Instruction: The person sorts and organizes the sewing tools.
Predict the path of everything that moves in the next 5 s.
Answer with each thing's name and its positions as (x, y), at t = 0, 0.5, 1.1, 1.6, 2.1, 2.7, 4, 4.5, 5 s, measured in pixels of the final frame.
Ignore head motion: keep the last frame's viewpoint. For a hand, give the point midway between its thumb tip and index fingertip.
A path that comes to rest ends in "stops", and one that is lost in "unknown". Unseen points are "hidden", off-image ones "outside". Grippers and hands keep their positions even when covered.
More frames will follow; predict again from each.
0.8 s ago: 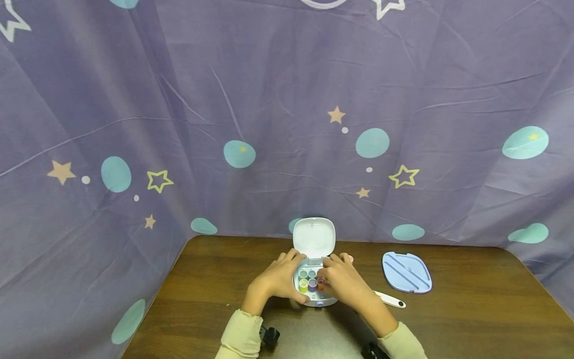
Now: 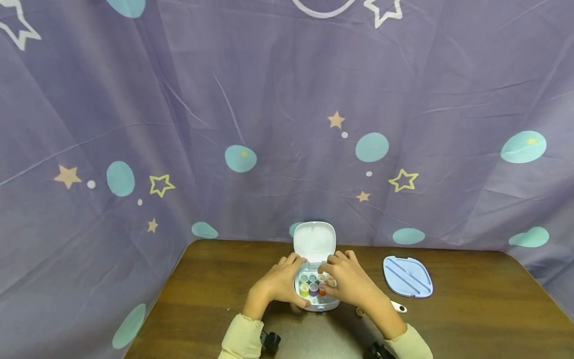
pink thread spool: hidden (347, 267) (348, 266) (348, 266) (349, 265) (341, 262) (335, 285) stops
right hand: (315, 280) (333, 254) (344, 264) (344, 266) (344, 265) (337, 262) (329, 284) stops

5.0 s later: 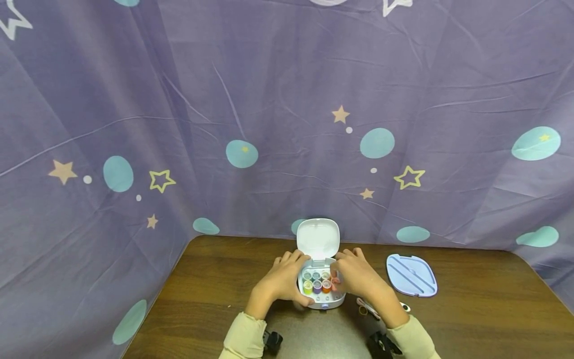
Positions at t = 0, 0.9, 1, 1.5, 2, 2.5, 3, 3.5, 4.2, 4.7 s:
right hand: (330, 283) (331, 287) (331, 287) (331, 287) (328, 283) (326, 257) (365, 225) (392, 250) (402, 274) (401, 274)

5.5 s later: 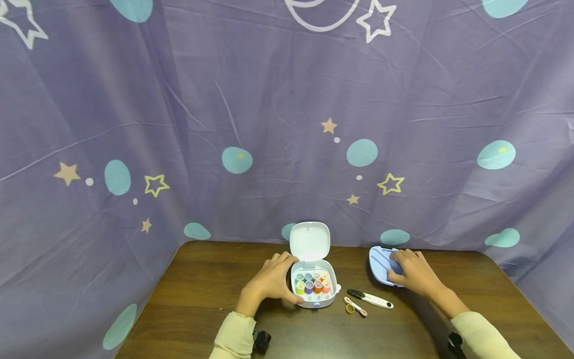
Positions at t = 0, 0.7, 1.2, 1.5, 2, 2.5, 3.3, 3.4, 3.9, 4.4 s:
light blue insert tray: (389, 266) (341, 263) (319, 271) (314, 276) stops
right hand: (383, 266) (337, 261) (315, 270) (311, 274) (308, 278) (308, 278) (309, 280) (309, 280) (308, 279) (326, 268)

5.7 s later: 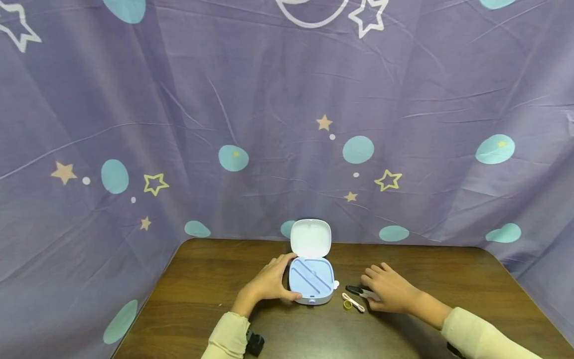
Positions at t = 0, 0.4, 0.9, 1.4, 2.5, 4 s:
white thread snips with black cap: (365, 293) (365, 294) (364, 293) (364, 293) (360, 281) (314, 268)
right hand: (361, 294) (361, 295) (363, 296) (362, 296) (358, 283) (314, 270)

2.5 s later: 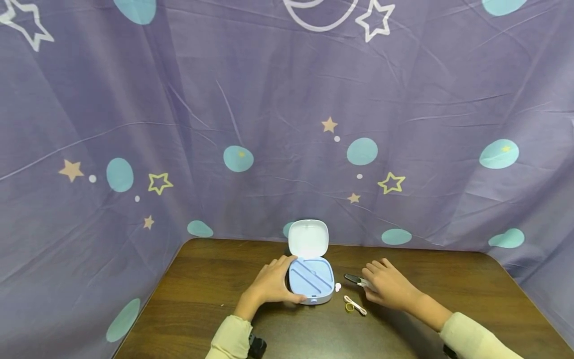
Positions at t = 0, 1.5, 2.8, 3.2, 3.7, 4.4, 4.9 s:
white thread snips with black cap: (363, 283) (317, 269) (309, 274) stops
right hand: (361, 285) (317, 271) (306, 274) (305, 273) (305, 273) (315, 263) (334, 282)

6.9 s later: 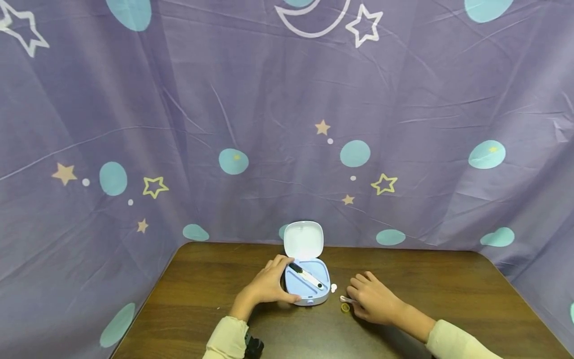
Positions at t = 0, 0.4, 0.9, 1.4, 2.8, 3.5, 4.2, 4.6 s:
small pink seam ripper: (348, 301) (348, 300) (348, 296) (342, 277) (309, 265) stops
right hand: (349, 302) (349, 302) (351, 298) (344, 281) (311, 266) stops

